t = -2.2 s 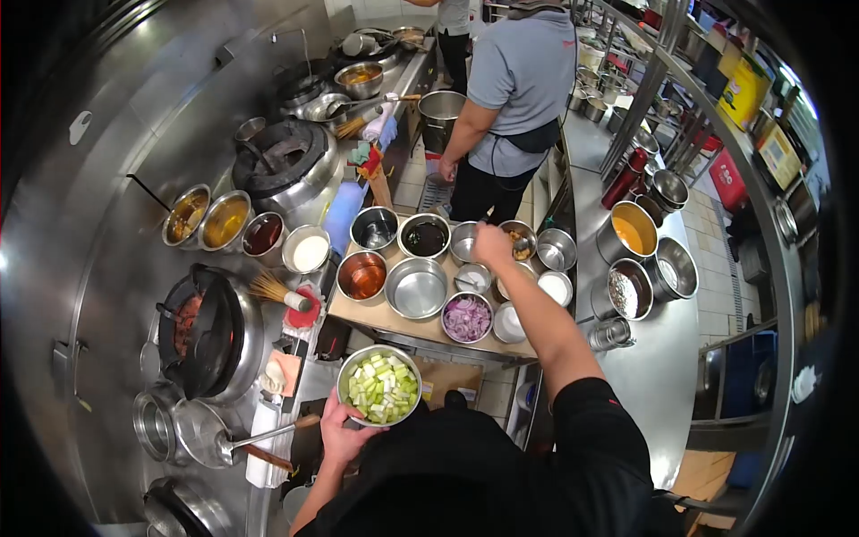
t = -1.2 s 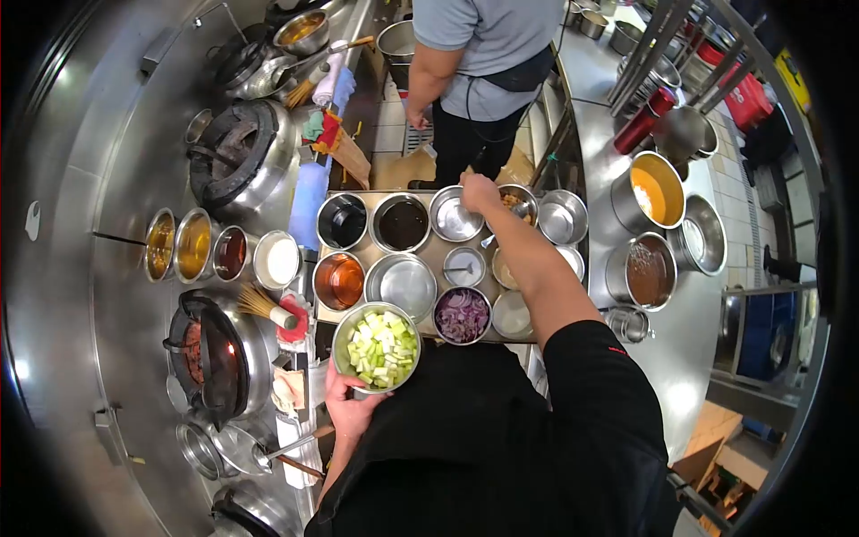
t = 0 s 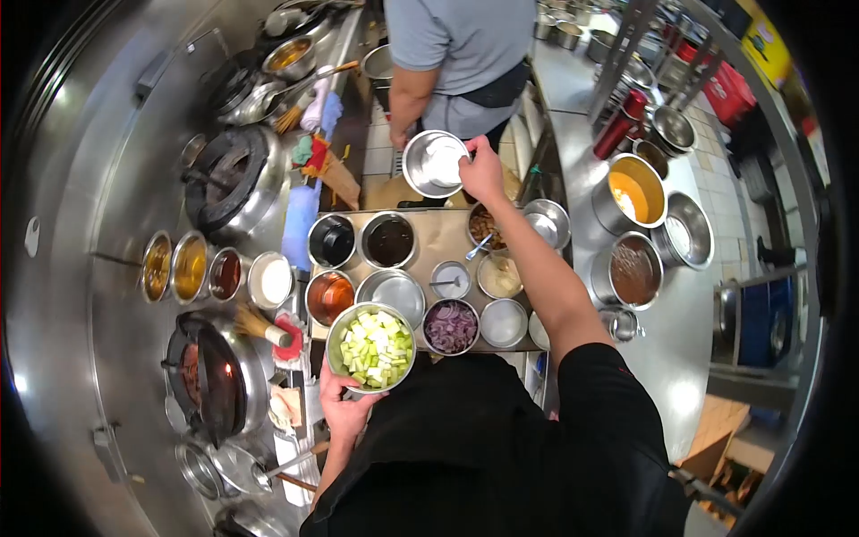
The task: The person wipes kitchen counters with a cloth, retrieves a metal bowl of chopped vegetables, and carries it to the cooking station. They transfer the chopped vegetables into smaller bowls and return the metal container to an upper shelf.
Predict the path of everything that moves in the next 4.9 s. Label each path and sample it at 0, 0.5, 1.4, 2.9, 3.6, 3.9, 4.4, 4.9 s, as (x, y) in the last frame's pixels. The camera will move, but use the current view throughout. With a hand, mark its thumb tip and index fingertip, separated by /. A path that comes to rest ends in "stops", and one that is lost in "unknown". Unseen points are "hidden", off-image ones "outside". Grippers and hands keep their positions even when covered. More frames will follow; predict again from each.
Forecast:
steel pot of chopped green vegetables: (370, 348) (389, 329) (562, 427) (638, 405) (642, 402) (638, 396) (636, 392) (638, 389)
small steel bowl: (436, 164) (506, 391) (617, 403) stops
left hand: (386, 392)/(358, 386) (370, 368)/(353, 353) (526, 453)/(524, 436) (610, 427)/(633, 408) (617, 421)/(638, 412) (616, 418)/(637, 408) stops
right hand: (463, 158)/(471, 148) (532, 405)/(543, 397) (613, 439)/(627, 437) (653, 386)/(644, 364) (654, 379)/(643, 360) (662, 384)/(647, 361) (665, 387)/(649, 360) (668, 390)/(653, 365)

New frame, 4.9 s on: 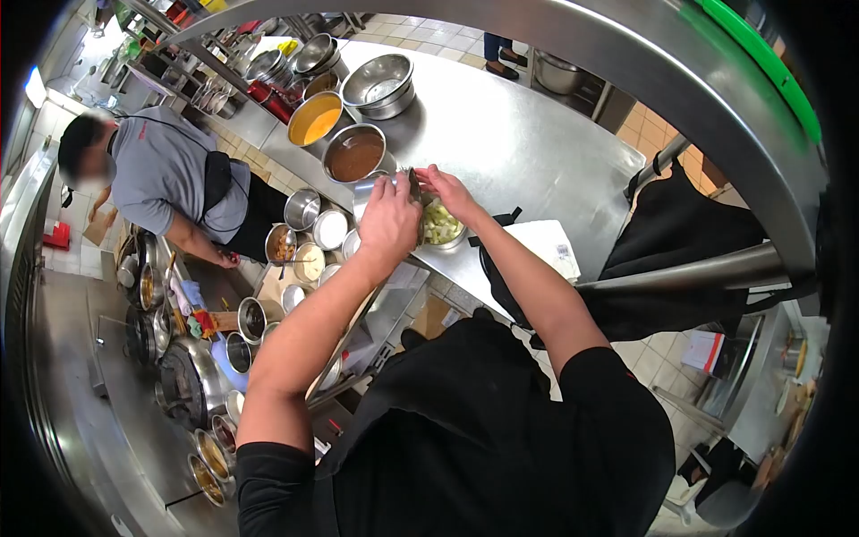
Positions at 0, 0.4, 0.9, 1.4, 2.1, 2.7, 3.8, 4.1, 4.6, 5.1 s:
steel pot of chopped green vegetables: (384, 201) (384, 201) (384, 201) (369, 219) (225, 342) (216, 415) (249, 433) (254, 431) (275, 471) outside
small steel bowl: (442, 224) (442, 224) (442, 224) (442, 224) (398, 238) (236, 264) (278, 280) (276, 281) (260, 288) hidden
left hand: (409, 232)/(407, 207) (410, 216)/(406, 208) (409, 213)/(405, 206) (381, 262)/(350, 254) (250, 371)/(230, 381) (237, 431)/(229, 443) (270, 441)/(263, 460) (277, 435)/(272, 457) (304, 461)/(308, 484) outside
right hand: (430, 164)/(412, 171) (432, 163)/(412, 170) (434, 160)/(415, 168) (420, 193)/(417, 166) (400, 207)/(411, 203) (237, 249)/(238, 242) (262, 265)/(261, 262) (264, 268)/(265, 261) (236, 284)/(231, 282) (358, 473)/(351, 478)

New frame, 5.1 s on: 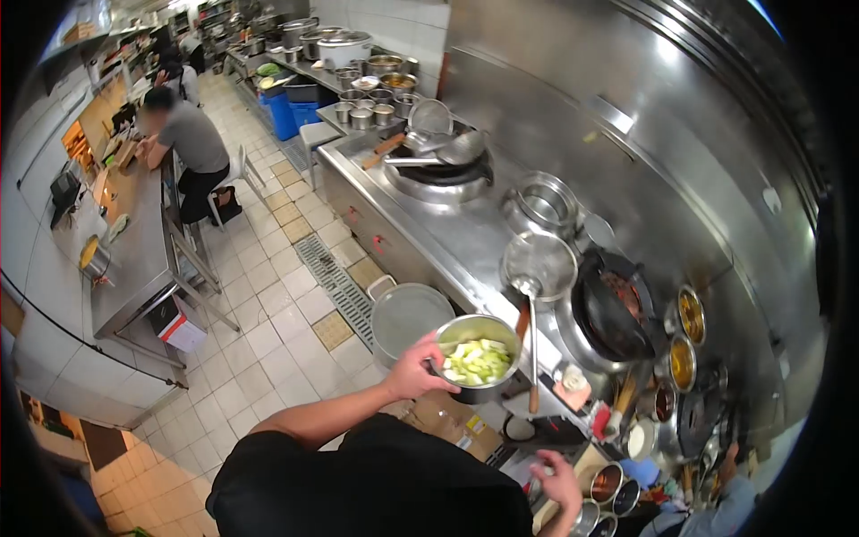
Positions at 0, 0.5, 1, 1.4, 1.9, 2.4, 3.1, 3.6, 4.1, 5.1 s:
steel pot of chopped green vegetables: (476, 357) (259, 257) (223, 234) (214, 178) (236, 109) (282, 90) (315, 59) (324, 66) stops
left hand: (455, 391)/(439, 367) (263, 288)/(243, 277) (225, 248)/(211, 247) (215, 187)/(204, 188) (232, 118)/(225, 115) (274, 97)/(269, 92) (309, 64)/(306, 61) (321, 71)/(316, 69) (319, 72)/(316, 69) (313, 62)/(316, 59)
right hand: (532, 469)/(541, 454) (389, 319)/(402, 309) (300, 210)/(310, 209) (283, 151)/(288, 153) (297, 108)/(301, 110) (353, 87)/(355, 90) (368, 68)/(372, 70) (354, 65)/(357, 65) (358, 56)/(358, 57) (371, 79)/(374, 81)

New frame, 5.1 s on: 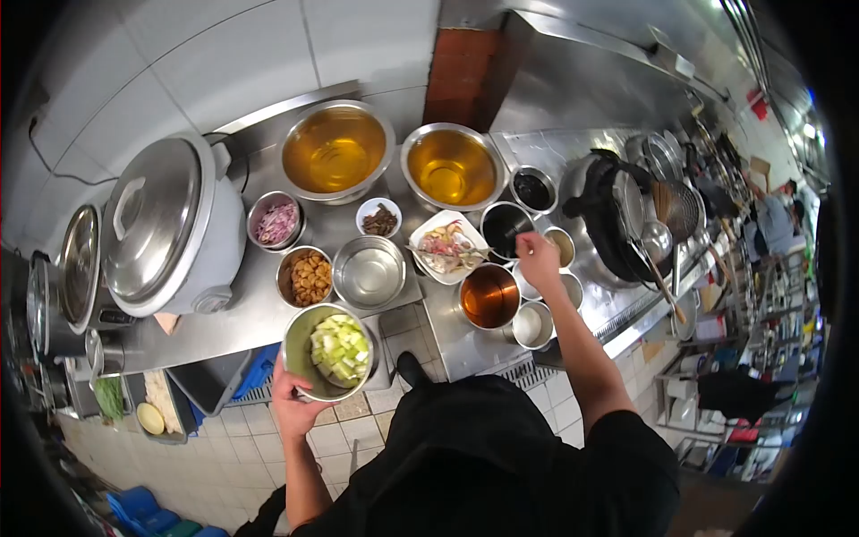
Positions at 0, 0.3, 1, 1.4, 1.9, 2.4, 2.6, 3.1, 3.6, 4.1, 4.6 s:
steel pot of chopped green vegetables: (330, 352) (400, 358) (392, 375) (392, 379) (472, 386) (650, 395) (684, 394) (723, 391) (727, 436) (739, 459) (750, 453)
left hand: (341, 401)/(308, 386) (400, 408)/(372, 387) (394, 421)/(368, 408) (392, 425)/(368, 413) (462, 431)/(444, 415) (635, 428)/(636, 412) (672, 419)/(672, 406) (715, 401)/(717, 390) (725, 434)/(728, 426) (736, 459)/(740, 451) (747, 453)/(750, 447)
right hand: (519, 240)/(520, 236) (480, 242)/(481, 240) (496, 244)/(500, 246) (480, 247)/(483, 245) (597, 285)/(582, 292) (555, 505)/(552, 508) (549, 528)/(545, 528) (633, 467)/(627, 470) (669, 485)/(663, 488) (714, 485)/(710, 486) (715, 486)/(709, 489)

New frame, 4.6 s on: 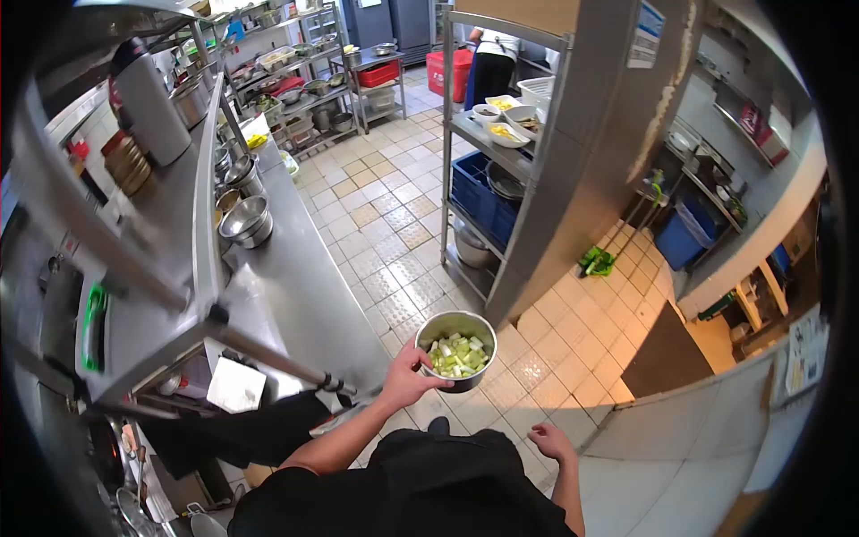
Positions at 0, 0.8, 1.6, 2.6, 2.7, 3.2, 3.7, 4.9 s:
steel pot of chopped green vegetables: (455, 350) (318, 214) (300, 126) (251, 118) stops
left hand: (448, 384)/(429, 368) (336, 220)/(323, 228) (306, 130)/(297, 133) (260, 118)/(253, 121) (261, 120)/(254, 124) (261, 117)/(258, 120) stops
right hand: (529, 435)/(534, 430) (436, 190)/(436, 193) (398, 159)/(404, 163) (270, 105)/(270, 107) (251, 103)/(252, 106) (209, 137)/(211, 138) (204, 140)/(202, 144) (211, 139)/(212, 140)

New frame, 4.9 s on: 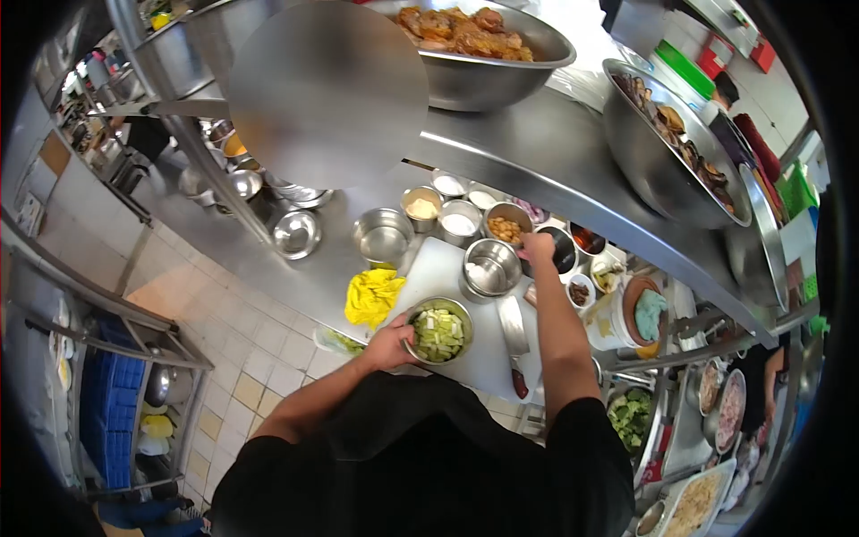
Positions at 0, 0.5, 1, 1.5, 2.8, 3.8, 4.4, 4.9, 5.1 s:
steel pot of chopped green vegetables: (438, 332) (341, 320) (193, 319) (171, 299) (116, 184) (145, 123) (196, 82) (235, 50) (251, 45)
left hand: (421, 360)/(410, 344) (349, 359)/(327, 352) (200, 354)/(183, 352) (169, 324)/(157, 319) (113, 195)/(111, 194) (138, 131)/(138, 127) (188, 89)/(190, 83) (228, 56)/(236, 48) (245, 51)/(254, 43)
right hand: (523, 235)/(524, 241) (458, 254)/(463, 246) (231, 326)/(232, 313) (217, 320)/(225, 313) (121, 207)/(128, 205) (140, 147)/(147, 148) (180, 105)/(183, 105) (206, 89)/(209, 91) (226, 73)/(231, 75)

